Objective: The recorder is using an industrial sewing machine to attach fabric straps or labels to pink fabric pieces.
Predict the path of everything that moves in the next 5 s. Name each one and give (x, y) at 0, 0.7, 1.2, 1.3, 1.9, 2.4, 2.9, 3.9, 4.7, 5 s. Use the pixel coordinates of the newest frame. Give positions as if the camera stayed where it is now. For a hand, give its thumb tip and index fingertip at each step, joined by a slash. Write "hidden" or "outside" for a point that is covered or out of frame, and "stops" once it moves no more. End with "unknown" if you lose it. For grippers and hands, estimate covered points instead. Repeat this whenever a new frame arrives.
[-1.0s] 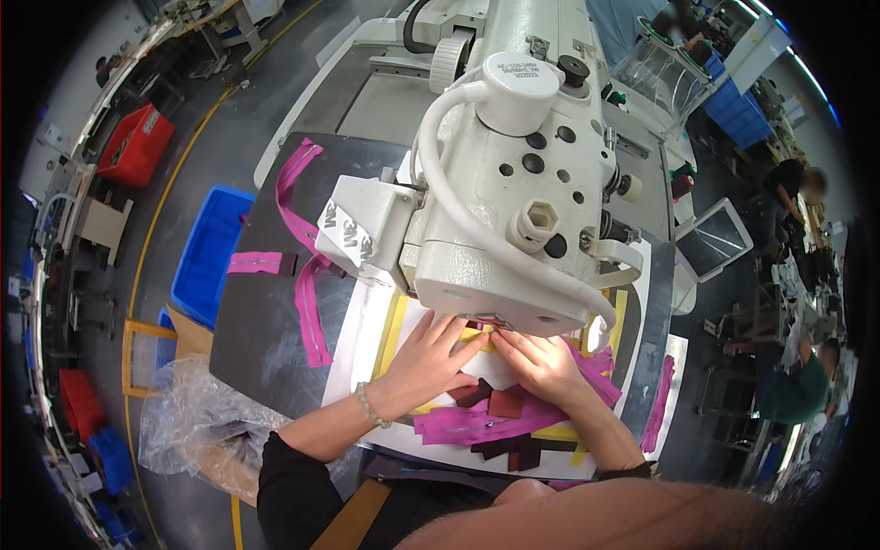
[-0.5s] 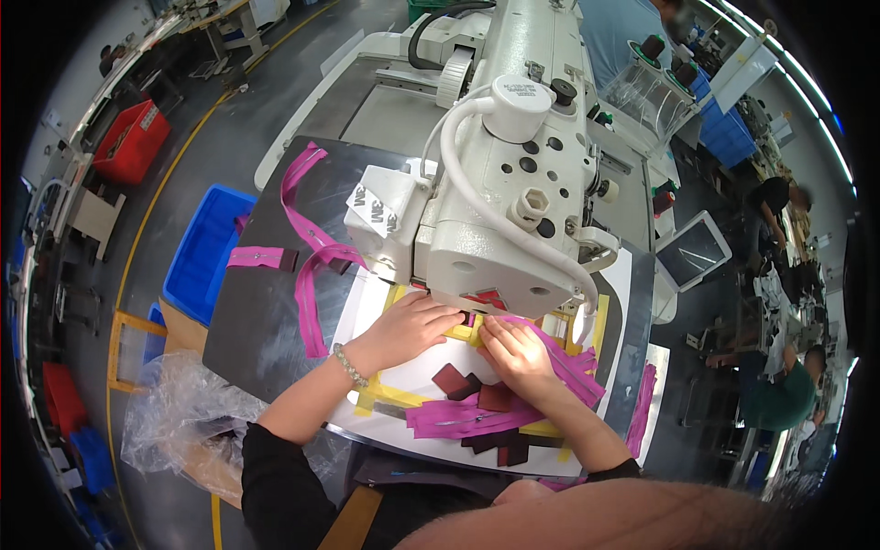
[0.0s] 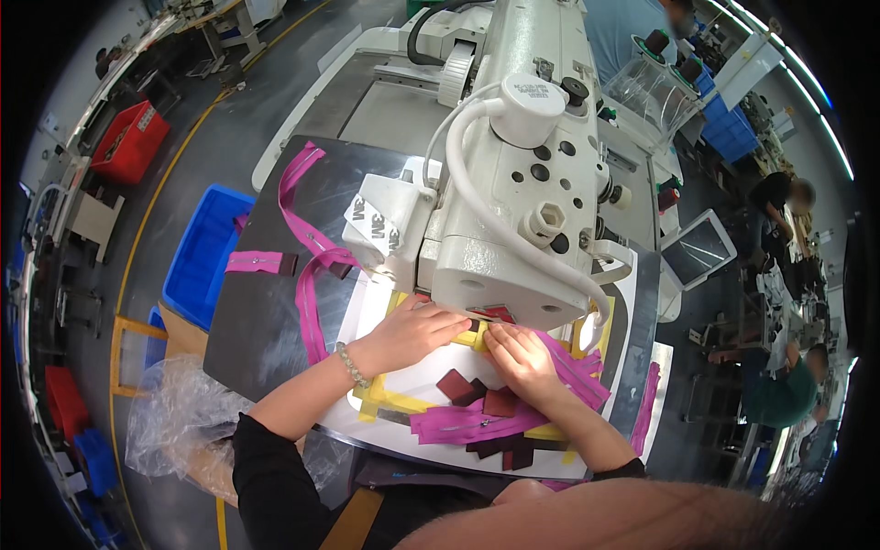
left hand: (444, 341)/(465, 324) (448, 343)/(467, 330) (447, 339)/(456, 318) (444, 336)/(453, 309) (442, 337)/(459, 314) (440, 336)/(458, 314) (439, 333)/(458, 312) (435, 331)/(453, 307) (434, 315)/(438, 287) (440, 316)/(434, 296)
right hand: (493, 354)/(491, 336) (487, 355)/(485, 331) (474, 345)/(478, 318) (474, 344)/(479, 317) (477, 344)/(479, 318) (476, 347)/(479, 320) (476, 343)/(479, 317) (477, 350)/(478, 333) (485, 337)/(486, 320) (486, 337)/(487, 320)

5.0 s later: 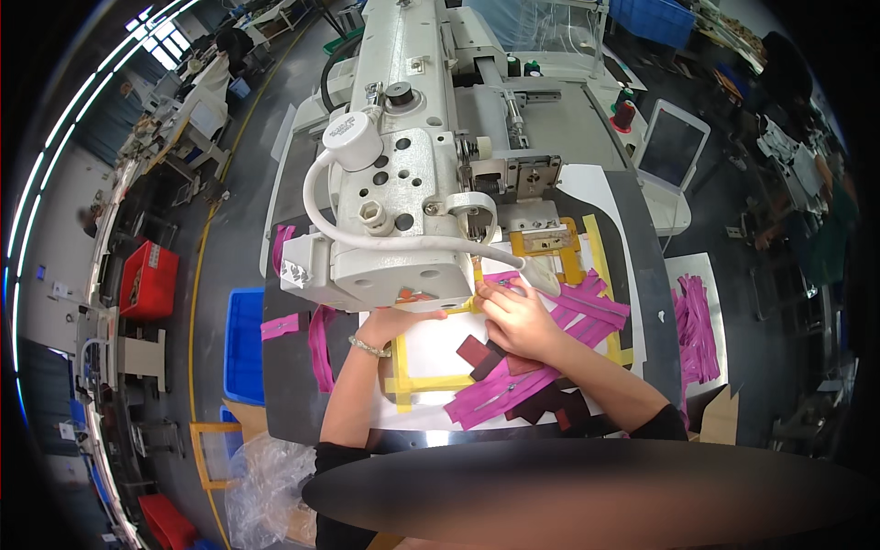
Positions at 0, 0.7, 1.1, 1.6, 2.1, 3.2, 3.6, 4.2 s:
pink zipper with dark end tab: (567, 296) (555, 302) (506, 297) (493, 299) (494, 304) (575, 328) (555, 337) (345, 366)
left hand: (445, 318)/(437, 303) (454, 333)/(437, 285) (457, 333)/(438, 295) (465, 334)/(440, 308) (465, 334)/(442, 306) (471, 331)/(468, 307) (453, 326)/(466, 304) (380, 315)/(371, 321)
right hand: (491, 319)/(483, 304) (490, 328)/(490, 318) (489, 273)/(498, 229) (511, 299)/(500, 287) (484, 314)/(481, 294) (505, 349)/(488, 329) (479, 355)/(457, 335) (379, 420)/(341, 402)

